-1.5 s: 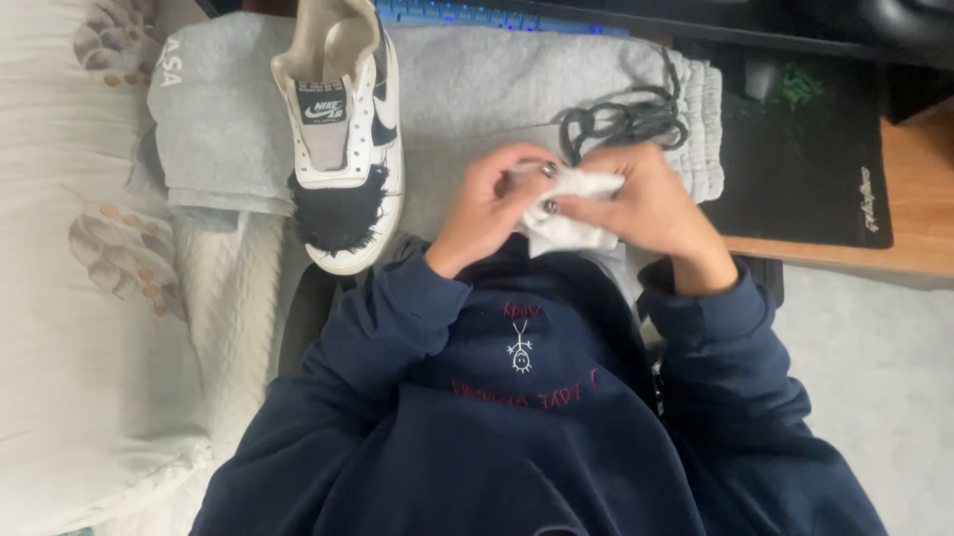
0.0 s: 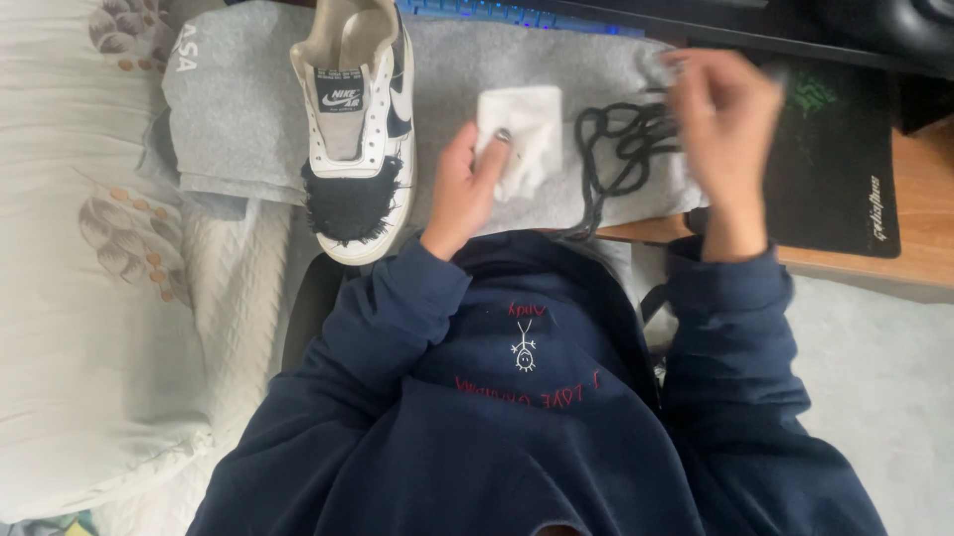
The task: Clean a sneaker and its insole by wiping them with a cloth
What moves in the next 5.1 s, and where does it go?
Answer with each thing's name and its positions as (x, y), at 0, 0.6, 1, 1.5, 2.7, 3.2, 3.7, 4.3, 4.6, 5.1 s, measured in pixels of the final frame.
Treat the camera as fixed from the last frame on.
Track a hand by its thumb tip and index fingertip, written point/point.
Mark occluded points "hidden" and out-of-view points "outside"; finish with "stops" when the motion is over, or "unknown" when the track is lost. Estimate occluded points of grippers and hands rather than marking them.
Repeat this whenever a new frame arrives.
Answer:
white cloth: (520, 138) (541, 131) (548, 141) (559, 142) (533, 127) (527, 130) (529, 154) (547, 180) stops
black shoelace: (619, 149) (619, 149) (630, 149) (641, 154) (643, 145) (648, 136) (660, 129) (633, 147) (637, 149) (629, 150)
left hand: (505, 138)/(512, 141) (520, 135)/(517, 99) (524, 138)/(517, 101) (542, 145)/(534, 108) (538, 153)/(534, 116) (527, 155)/(534, 127) (528, 156)/(539, 144) (546, 173)/(539, 186) (545, 174)/(531, 187) (547, 175)/(531, 186)
right hand: (690, 63)/(666, 62) (699, 77)/(691, 83) (684, 82)/(683, 87) (690, 60)/(685, 62) (550, 127)/(549, 110) (537, 140)/(538, 116) (555, 150)/(550, 138) (573, 156)/(570, 149) (570, 141)/(560, 126) (573, 142)/(568, 138)

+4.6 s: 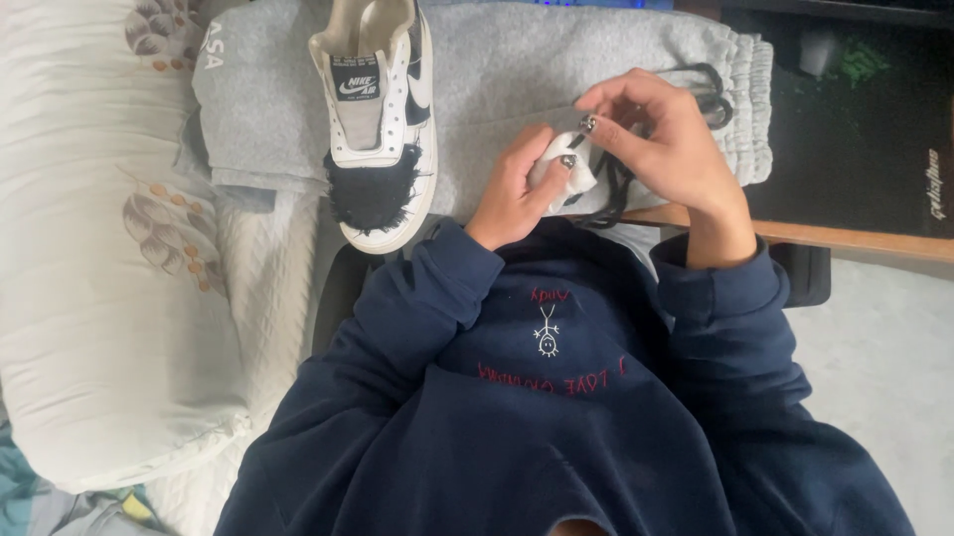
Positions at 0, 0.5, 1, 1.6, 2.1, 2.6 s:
black shoelace: (656, 127) (649, 127) (640, 130) (633, 136) (635, 129) (626, 134)
right hand: (590, 123)/(580, 108) (593, 124)/(589, 120) (579, 135)/(565, 129) (594, 110)/(584, 114) (577, 143)/(572, 136) (592, 142)/(569, 108)

